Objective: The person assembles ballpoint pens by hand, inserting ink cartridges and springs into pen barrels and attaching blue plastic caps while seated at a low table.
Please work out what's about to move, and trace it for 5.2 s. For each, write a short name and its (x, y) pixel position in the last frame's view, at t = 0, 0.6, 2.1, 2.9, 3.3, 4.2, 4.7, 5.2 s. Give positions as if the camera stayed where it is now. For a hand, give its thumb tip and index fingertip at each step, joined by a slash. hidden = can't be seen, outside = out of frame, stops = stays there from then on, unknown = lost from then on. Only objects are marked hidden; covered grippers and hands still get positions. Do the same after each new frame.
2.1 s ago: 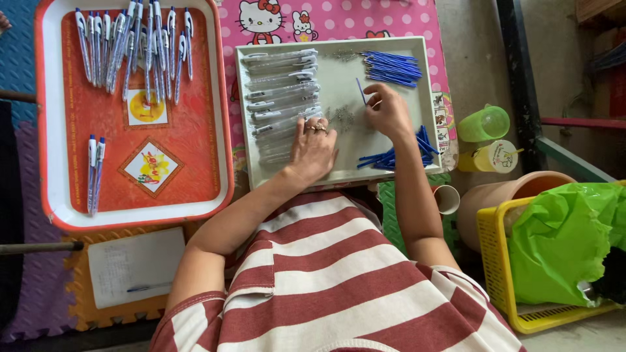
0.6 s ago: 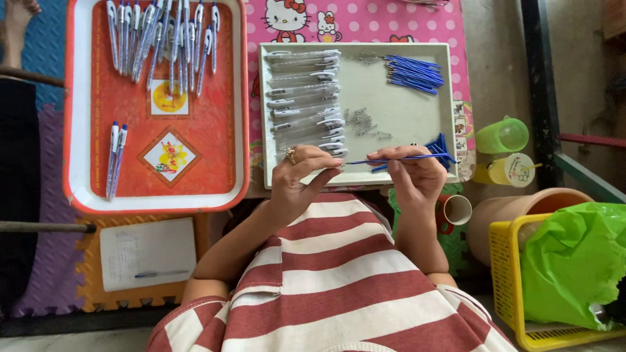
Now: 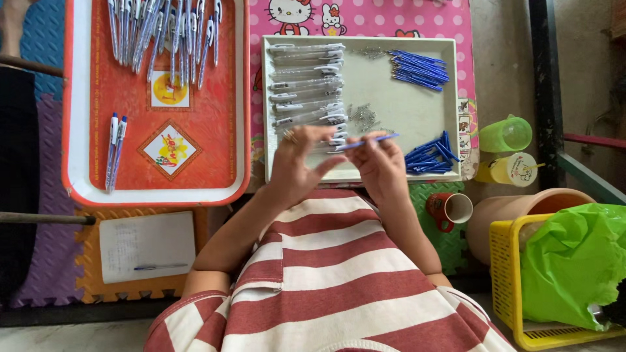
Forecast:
thin blue ink cartridge: (365, 143) (411, 135) hidden hidden hidden hidden hidden hidden
clear pen barrel with white clip: hidden (327, 146) (321, 167) (314, 165) (310, 171) (316, 172) (312, 167) (312, 164)
small metal spring: (335, 151) (385, 135) hidden hidden hidden hidden hidden hidden
left hand: (343, 156)/(336, 133) (322, 150)/(319, 147) (319, 175)/(324, 164) (304, 175)/(310, 167) (306, 177)/(311, 167) (309, 179)/(314, 171) (310, 176)/(315, 166) (307, 175)/(311, 164)
right hand: (370, 142)/(365, 137) (414, 137)/(410, 130) (348, 160)/(338, 133) (470, 130)/(488, 104) (471, 145)/(465, 135) (552, 211)/(566, 203) (439, 150)/(445, 140) (447, 134)/(450, 134)

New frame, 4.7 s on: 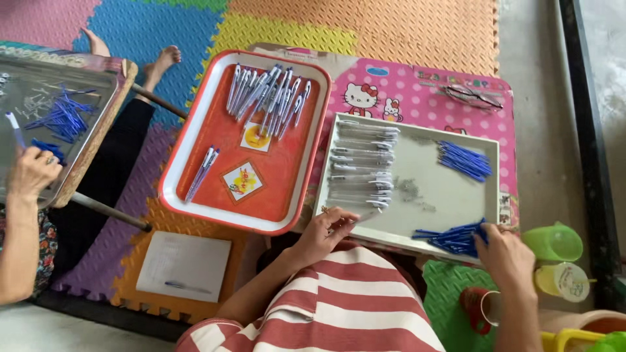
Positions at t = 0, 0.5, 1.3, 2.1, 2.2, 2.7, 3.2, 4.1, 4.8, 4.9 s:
clear pen barrel with white clip: (356, 220) (357, 218) (362, 198) (369, 209) (372, 211) (385, 219) (388, 223) (389, 227) (392, 222) (392, 222)
blue plastic pen cap piece: hidden (490, 225) (387, 215) (400, 210) (402, 215) (440, 194) (433, 197) (423, 197) (416, 198) (416, 198)
left hand: (353, 227)/(359, 220) (350, 226)/(356, 218) (376, 216)/(375, 200) (381, 217)/(378, 219) (382, 220)/(379, 223) (381, 229)/(397, 227) (382, 234)/(398, 233) (383, 240)/(393, 251) (385, 237)/(399, 244) (385, 237)/(399, 244)
right hand: (477, 235)/(484, 226) (486, 221)/(489, 222) (383, 223)/(388, 214) (404, 220)/(396, 195) (410, 218)/(404, 203) (459, 191)/(447, 184) (433, 193)/(423, 189) (421, 191)/(410, 200) (419, 197)/(393, 187) (420, 198)/(393, 187)

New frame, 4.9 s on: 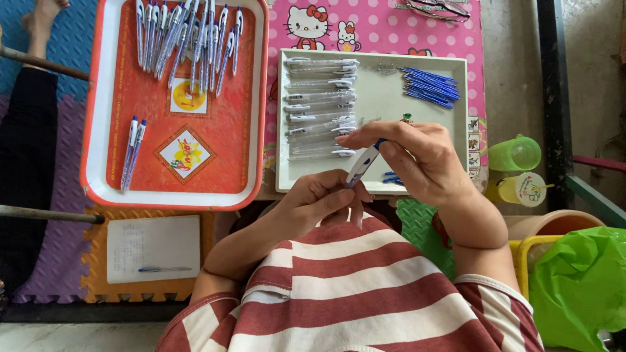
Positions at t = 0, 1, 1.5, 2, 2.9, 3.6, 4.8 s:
clear pen barrel with white clip: (354, 176) (346, 158) (346, 166) (362, 166) (312, 150) (128, 138) (122, 149)
blue plastic pen cap piece: (379, 145) (365, 136) (372, 149) (386, 149) hidden (134, 113) (125, 112)
left hand: (349, 192)/(366, 197) (342, 171)/(343, 185) (348, 171)/(357, 154) (355, 174)/(364, 168) (310, 155)/(319, 161) (146, 150)/(124, 140) (379, 130)/(379, 132)
right hand: (382, 144)/(350, 135) (331, 162)/(323, 131) (380, 131)/(334, 135) (356, 166)/(364, 130) (371, 164)/(357, 123) (415, 149)/(413, 133) (452, 126)/(444, 120)

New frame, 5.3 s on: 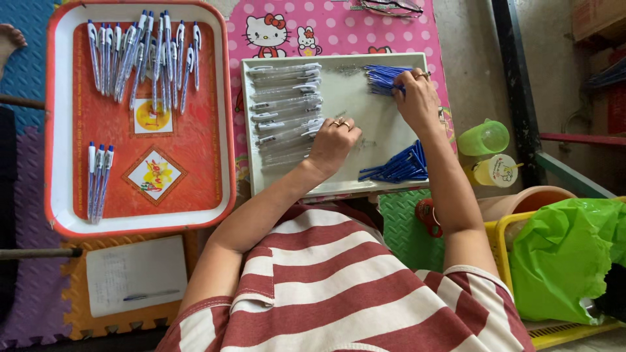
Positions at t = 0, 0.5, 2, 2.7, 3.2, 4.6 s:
thin blue ink cartridge: hidden (412, 91) (419, 120) (414, 121) (413, 124) (331, 139)
left hand: (353, 133)/(352, 136) (357, 139)/(352, 137) (355, 157)/(351, 141) (342, 142)/(346, 145) (358, 141)/(357, 141) (296, 123)/(292, 117)
right hand: (395, 90)/(397, 83) (403, 90)/(404, 85) (417, 136)/(415, 130) (414, 136)/(410, 131) (410, 138)/(409, 132) (344, 143)/(339, 136)

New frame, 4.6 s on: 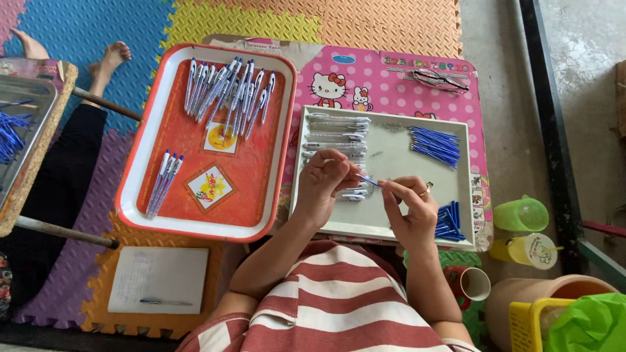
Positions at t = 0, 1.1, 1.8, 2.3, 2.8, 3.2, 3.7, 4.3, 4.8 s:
thin blue ink cartridge: (374, 183) (378, 189) (401, 191) (394, 182) (372, 171) (370, 202) hidden hidden hidden
clear pen barrel with white clip: hidden hidden hidden (333, 177) (331, 170) (334, 200) (348, 205) stops
small metal spring: (357, 175) hidden (391, 182) (379, 175) (361, 166) hidden hidden hidden hidden
left hand: (344, 164)/(342, 158) (345, 201)/(347, 185) (328, 191)/(332, 197) (336, 188)/(350, 173) (312, 180)/(330, 165) (316, 197)/(330, 193) (328, 209)/(354, 202) (335, 210)/(349, 200) (335, 212)/(349, 201)
right hand: (384, 189)/(381, 182) (379, 204)/(371, 189) (405, 204)/(398, 187) (402, 192)/(395, 178) (390, 181)/(374, 170) (398, 206)/(372, 201) (366, 227)/(358, 187) (389, 222)/(393, 189) (434, 227)/(430, 218)

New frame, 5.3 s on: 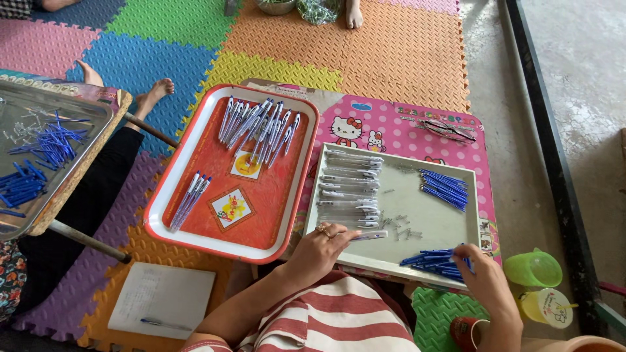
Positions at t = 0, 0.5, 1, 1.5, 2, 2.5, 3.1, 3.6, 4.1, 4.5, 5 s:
clear pen barrel with white clip: (361, 236) (245, 182) outside (352, 234) (390, 294) (387, 252) (376, 17) (219, 145) outside (246, 197) (331, 211)
blue plastic pen cap piece: (468, 263) (469, 238) (443, 241) (413, 245) (381, 249) (398, 221) (447, 68) (467, 195) (474, 210) (422, 209) (395, 186)
left hand: (345, 241)/(357, 231) (241, 195)/(238, 185) (25, 230)/outside (348, 251)/(355, 237) (381, 298)/(396, 293) (370, 271)/(379, 264) (370, 77)/(365, 41) (241, 159)/(229, 130) outside (253, 202)/(256, 193) (334, 222)/(335, 199)
right hand: (456, 259)/(454, 254) (472, 244)/(470, 235) (461, 223)/(459, 219) (432, 243)/(424, 234) (380, 264)/(370, 266) (390, 252)/(383, 226) (424, 90)/(435, 37) (457, 190)/(446, 168) (470, 205)/(465, 197) (420, 203)/(415, 201) (415, 184)/(395, 179)

